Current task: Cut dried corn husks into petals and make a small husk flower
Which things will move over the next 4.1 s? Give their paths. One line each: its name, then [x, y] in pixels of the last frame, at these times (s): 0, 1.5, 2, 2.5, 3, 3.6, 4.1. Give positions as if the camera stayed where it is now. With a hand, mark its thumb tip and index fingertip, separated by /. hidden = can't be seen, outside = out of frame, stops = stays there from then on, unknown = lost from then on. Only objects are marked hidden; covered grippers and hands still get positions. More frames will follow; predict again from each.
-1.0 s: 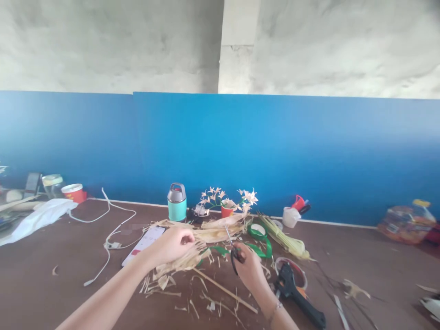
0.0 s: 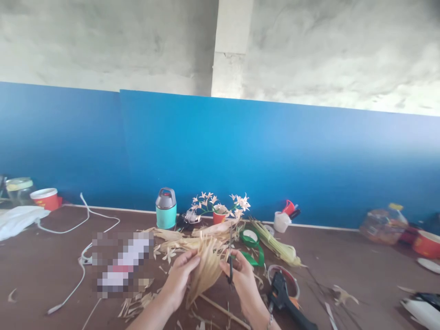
black-handled scissors: [230, 261] [223, 277] [225, 277] stops
dried corn husk piece: [206, 264] [199, 251] [196, 255] [196, 257] [195, 255] [196, 258] [196, 260]
left hand: [203, 257]/[206, 251] [205, 266]/[205, 256] [202, 259]/[201, 253] [202, 263]/[201, 256] [202, 255]/[202, 263] stops
right hand: [218, 263]/[225, 255] [215, 281]/[215, 276] [215, 282]/[217, 278] [216, 287]/[218, 281] stops

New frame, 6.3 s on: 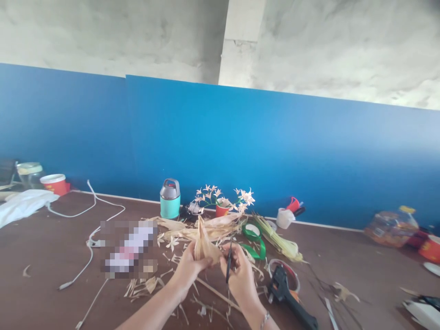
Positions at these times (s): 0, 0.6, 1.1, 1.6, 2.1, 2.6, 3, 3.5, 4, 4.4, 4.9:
black-handled scissors: [229, 260] [240, 250] [218, 268] [213, 269] [214, 268] [214, 268] [215, 269] [215, 269] stops
dried corn husk piece: [205, 246] [201, 241] [186, 236] [191, 238] [190, 237] [191, 237] [191, 235] [191, 233] [194, 232] stops
left hand: [214, 258]/[209, 246] [212, 254]/[208, 243] [200, 240]/[198, 241] [204, 243]/[202, 246] [204, 243]/[201, 246] [204, 243]/[200, 246] [204, 243]/[200, 244] [204, 244]/[201, 246] [204, 247]/[202, 248] stops
right hand: [218, 258]/[222, 251] [228, 248]/[233, 245] [208, 270]/[207, 259] [204, 275]/[202, 271] [204, 274]/[202, 270] [203, 273]/[202, 271] [204, 274]/[204, 272] [203, 278]/[205, 273] [203, 279]/[205, 273] [205, 282]/[206, 275] [206, 282]/[207, 275]

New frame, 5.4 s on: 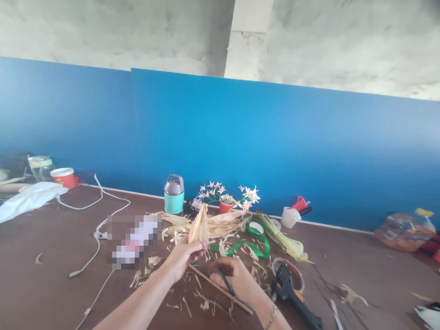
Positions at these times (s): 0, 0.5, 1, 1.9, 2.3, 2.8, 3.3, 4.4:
dried corn husk piece: [199, 227] [199, 228] [201, 229] [201, 229] [201, 230] [200, 231] [201, 232] [199, 240]
left hand: [205, 246]/[204, 245] [207, 247]/[205, 243] [207, 246]/[207, 247] [207, 249]/[207, 248] [207, 249]/[207, 249] [208, 248]/[209, 248] [210, 248]/[209, 248] [201, 241]/[201, 236]

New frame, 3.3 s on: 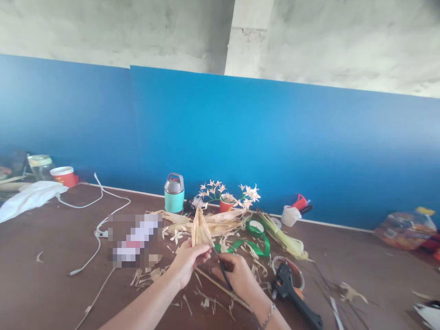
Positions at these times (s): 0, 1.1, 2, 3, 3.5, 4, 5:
black-handled scissors: [221, 263] [221, 266] [221, 266] [220, 266] [231, 253] stops
dried corn husk piece: [201, 231] [199, 238] [200, 241] [202, 243] [202, 242] [209, 254] [208, 255]
left hand: [211, 247]/[209, 247] [202, 240]/[201, 235] [206, 242]/[206, 236] [210, 243]/[209, 236] [207, 240]/[207, 236] [215, 251]/[215, 243] [215, 251]/[214, 245]
right hand: [212, 270]/[212, 269] [209, 275]/[210, 267] [209, 276]/[208, 267] [207, 273]/[207, 266] [219, 256]/[220, 247] stops

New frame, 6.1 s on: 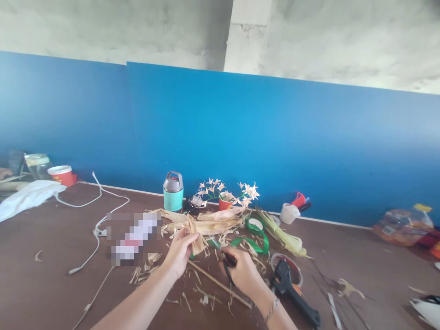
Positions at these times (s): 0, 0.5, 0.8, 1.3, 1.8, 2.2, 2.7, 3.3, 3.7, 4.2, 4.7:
black-handled scissors: [226, 260] [221, 258] [222, 258] [221, 263] [224, 272] [224, 272] [225, 272] [226, 273] [228, 266] [222, 266] [221, 265]
left hand: [201, 234]/[197, 228] [194, 228]/[189, 222] [195, 229]/[190, 221] [201, 235]/[198, 224] [201, 236]/[200, 224] [201, 237]/[200, 224] [201, 237]/[200, 225] [201, 238]/[201, 227] [198, 234]/[196, 226] [201, 235]/[197, 226] [203, 236]/[199, 229]
right hand: [223, 264]/[217, 256] [231, 268]/[218, 255] [231, 267]/[218, 257] [228, 271]/[222, 278] [222, 282]/[214, 277] [221, 282]/[214, 277] [221, 282]/[214, 279] [225, 281]/[218, 281] [220, 272]/[219, 268] [211, 273]/[211, 269] [208, 271]/[209, 268]

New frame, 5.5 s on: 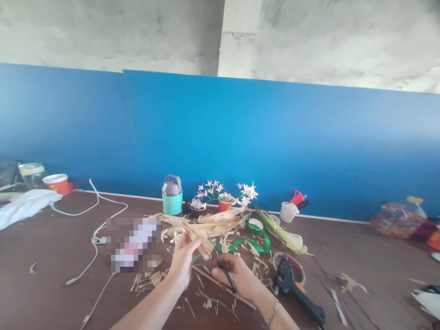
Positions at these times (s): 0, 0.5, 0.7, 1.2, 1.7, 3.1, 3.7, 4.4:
dried corn husk piece: [201, 241] [201, 240] [200, 240] [200, 239] [199, 239] [201, 234] stops

